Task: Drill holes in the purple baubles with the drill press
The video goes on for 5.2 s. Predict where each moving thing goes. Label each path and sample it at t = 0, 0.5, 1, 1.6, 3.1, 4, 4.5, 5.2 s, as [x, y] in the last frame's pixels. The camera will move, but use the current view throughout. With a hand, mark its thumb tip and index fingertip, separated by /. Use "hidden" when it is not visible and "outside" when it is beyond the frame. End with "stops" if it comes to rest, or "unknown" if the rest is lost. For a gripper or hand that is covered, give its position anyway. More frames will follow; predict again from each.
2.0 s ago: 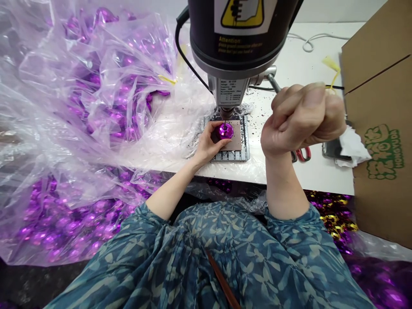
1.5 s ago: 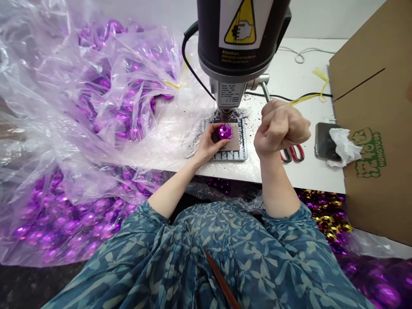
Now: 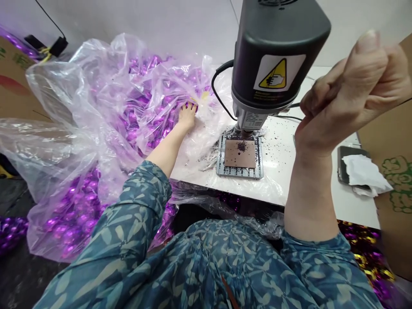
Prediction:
drill press feed lever: [294, 106] [295, 107] [296, 111] [297, 113] [289, 120] [294, 103] stops
purple faceted bauble: [191, 107] [194, 119] [223, 148] [235, 147] [241, 151] [239, 205] hidden hidden
left hand: [198, 120]/[199, 111] [189, 111]/[191, 112] [218, 138]/[227, 146] [239, 153]/[233, 140] [245, 160]/[238, 144] [240, 223]/[246, 218] [195, 114]/[190, 116] [191, 125]/[187, 118]
right hand: [376, 34]/[334, 88] [377, 44]/[332, 92] [381, 51]/[330, 91] [377, 63]/[328, 84] [307, 137]/[298, 153] [357, 30]/[336, 47] [352, 25]/[336, 70] [370, 40]/[336, 74]

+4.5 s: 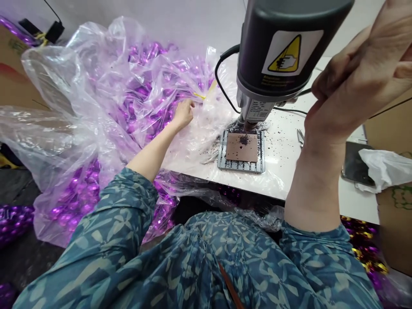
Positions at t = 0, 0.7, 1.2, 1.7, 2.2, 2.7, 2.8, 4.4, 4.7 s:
purple faceted bauble: hidden [186, 110] [204, 115] [229, 137] [238, 140] [242, 143] [243, 143] [239, 153] [244, 204]
left hand: [197, 106]/[191, 107] [193, 118]/[188, 110] [205, 116]/[203, 109] [233, 138]/[222, 133] [242, 144]/[231, 136] [246, 153]/[240, 137] [246, 153]/[241, 136] [245, 165]/[240, 150] [241, 210]/[248, 199]
right hand: outside/[353, 51] [403, 7]/[353, 56] [409, 13]/[351, 64] [395, 31]/[323, 49] [403, 37]/[343, 59] [399, 39]/[342, 63] [391, 43]/[337, 75] [348, 1]/[368, 34] unknown

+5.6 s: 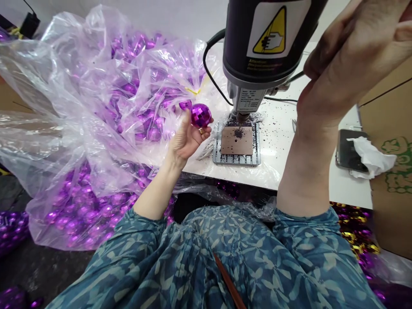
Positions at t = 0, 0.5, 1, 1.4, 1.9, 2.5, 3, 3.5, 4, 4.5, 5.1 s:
drill press feed lever: [297, 76] [296, 78] [296, 79] [294, 81] [292, 91] [289, 96] [293, 84] stops
purple faceted bauble: [201, 116] [226, 132] [234, 134] [237, 137] [237, 136] [238, 136] [236, 137] hidden hidden hidden hidden
purple faceted bauble: [185, 105] [185, 105] [185, 105] [185, 105] [185, 105] [185, 105] [185, 105] [185, 105] [187, 103] [200, 115] [224, 136]
left hand: [192, 104]/[205, 112] [224, 126]/[224, 121] [238, 138]/[232, 126] [240, 144]/[235, 129] [240, 144]/[235, 129] [241, 143]/[235, 130] [240, 145]/[232, 132] [236, 200]/[242, 199] [187, 110]/[190, 102] unknown
right hand: outside/[347, 12] outside/[355, 35] outside/[359, 41] outside/[346, 43] [346, 69]/[303, 102] [313, 107]/[295, 125] [372, 7]/[339, 67] outside/[338, 31] outside/[353, 45] outside/[348, 53] outside/[341, 51]

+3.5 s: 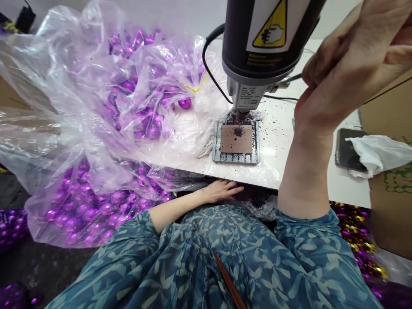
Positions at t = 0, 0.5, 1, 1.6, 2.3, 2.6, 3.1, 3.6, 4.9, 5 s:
drill press feed lever: [294, 78] [294, 77] [296, 77] [295, 80] [296, 80] [297, 82] [292, 89] [288, 92] [294, 75] [294, 74]
purple faceted bauble: [185, 103] [186, 101] [198, 113] [222, 135] [235, 133] [238, 135] [237, 135] [238, 134] hidden hidden
left hand: [234, 199]/[241, 197] [186, 107]/[189, 100] unknown
right hand: outside/[340, 24] outside/[355, 39] outside/[350, 48] outside/[342, 46] outside/[349, 58] [376, 8]/[327, 78] [349, 72]/[311, 112] [310, 106]/[296, 125] unknown

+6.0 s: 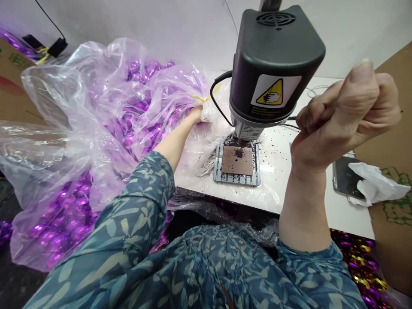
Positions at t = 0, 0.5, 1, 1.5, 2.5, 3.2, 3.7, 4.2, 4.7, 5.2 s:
drill press feed lever: [292, 118] [290, 120] [290, 122] [290, 125] [292, 128] [290, 130] [285, 131] [283, 133] [288, 126] [289, 119]
purple faceted bauble: hidden [192, 133] [215, 143] [217, 148] [236, 155] [237, 156] [237, 156] [237, 157] [234, 213] hidden
left hand: [209, 111]/[210, 112] [199, 138]/[193, 124] [205, 130]/[222, 142] [213, 136]/[219, 145] [237, 164]/[233, 149] [238, 165]/[235, 150] [238, 166]/[235, 150] [239, 165]/[235, 149] [235, 225]/[234, 210] [193, 141]/[192, 134]
right hand: [367, 60]/[331, 120] [363, 71]/[330, 122] [363, 75]/[321, 116] [363, 82]/[317, 111] [366, 92]/[313, 100] [341, 117]/[300, 133] [311, 146]/[298, 156] [300, 152]/[294, 163] [385, 51]/[327, 120] [332, 66]/[315, 86]

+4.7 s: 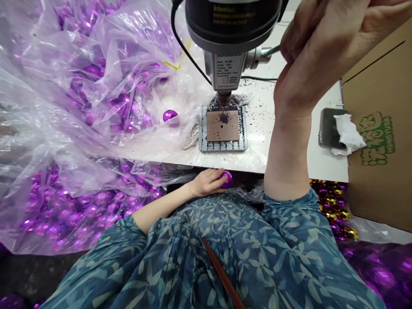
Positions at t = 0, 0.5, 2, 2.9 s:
purple faceted bauble: [170, 117] [170, 117] [222, 119] [224, 122]
left hand: [227, 189]/[226, 176] [172, 109]/[170, 101] [225, 129]/[219, 109] [228, 132]/[221, 114]

